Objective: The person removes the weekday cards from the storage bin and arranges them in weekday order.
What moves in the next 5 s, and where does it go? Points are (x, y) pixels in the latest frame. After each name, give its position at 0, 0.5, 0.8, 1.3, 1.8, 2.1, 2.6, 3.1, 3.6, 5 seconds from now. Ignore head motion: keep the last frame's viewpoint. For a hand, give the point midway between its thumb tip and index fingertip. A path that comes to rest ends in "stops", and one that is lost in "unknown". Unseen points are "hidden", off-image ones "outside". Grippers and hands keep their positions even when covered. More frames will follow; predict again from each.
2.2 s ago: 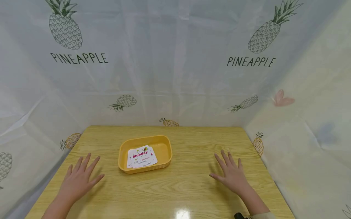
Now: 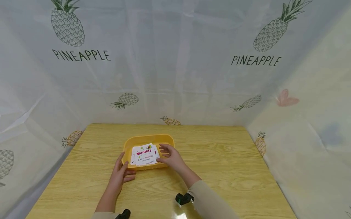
Monday card: (146, 155) (146, 155) (146, 155) (146, 154) (146, 154) (146, 154) (148, 155) (148, 155) (147, 155) (159, 146)
right hand: (158, 153) (153, 150) (151, 150) (150, 152) (149, 153) (149, 152) (150, 153) (151, 154) (152, 152) (166, 140)

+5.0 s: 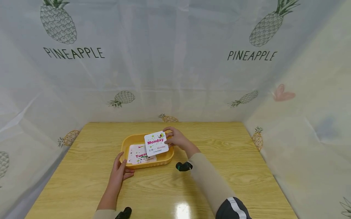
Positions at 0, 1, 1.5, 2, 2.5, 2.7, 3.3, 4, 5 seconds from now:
Monday card: (156, 144) (183, 138) (185, 141) (184, 144) stops
right hand: (163, 138) (192, 134) (193, 138) (192, 140) (191, 141) (193, 141) (188, 136) (166, 140) (149, 149)

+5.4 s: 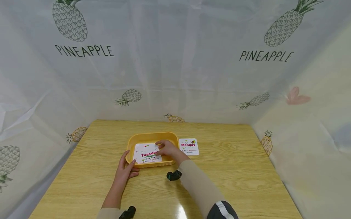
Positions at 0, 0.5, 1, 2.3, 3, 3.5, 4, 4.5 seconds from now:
Tuesday card: (149, 153) (149, 154) (150, 154) (150, 152) (156, 145) (166, 141) (177, 141) (190, 143)
right hand: (155, 151) (155, 153) (156, 152) (155, 148) (162, 138) (173, 135) (185, 137) (199, 140)

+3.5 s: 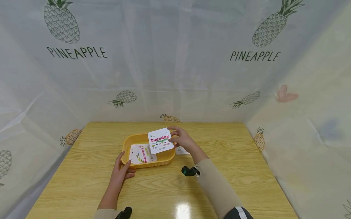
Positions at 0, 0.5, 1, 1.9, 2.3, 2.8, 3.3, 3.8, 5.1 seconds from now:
Tuesday card: (161, 141) (172, 140) (185, 142) (199, 147) (202, 147) (204, 146) stops
right hand: (168, 135) (180, 137) (193, 139) (208, 144) (210, 147) stops

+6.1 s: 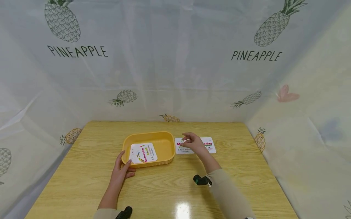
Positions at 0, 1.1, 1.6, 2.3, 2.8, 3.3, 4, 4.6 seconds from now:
right hand: (182, 140) (153, 147) (147, 151) (148, 153) (149, 150) (150, 148) (151, 145) (156, 142)

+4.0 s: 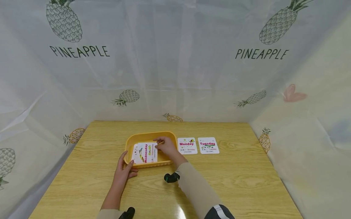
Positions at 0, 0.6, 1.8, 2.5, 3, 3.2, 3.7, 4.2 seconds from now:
Wednesday card: (146, 153) (150, 149) (171, 140) (190, 138) (202, 141) (207, 142) (218, 144) (226, 145)
right hand: (153, 145) (158, 142) (183, 140) (200, 143) (212, 146) (217, 148) (229, 151) (239, 151)

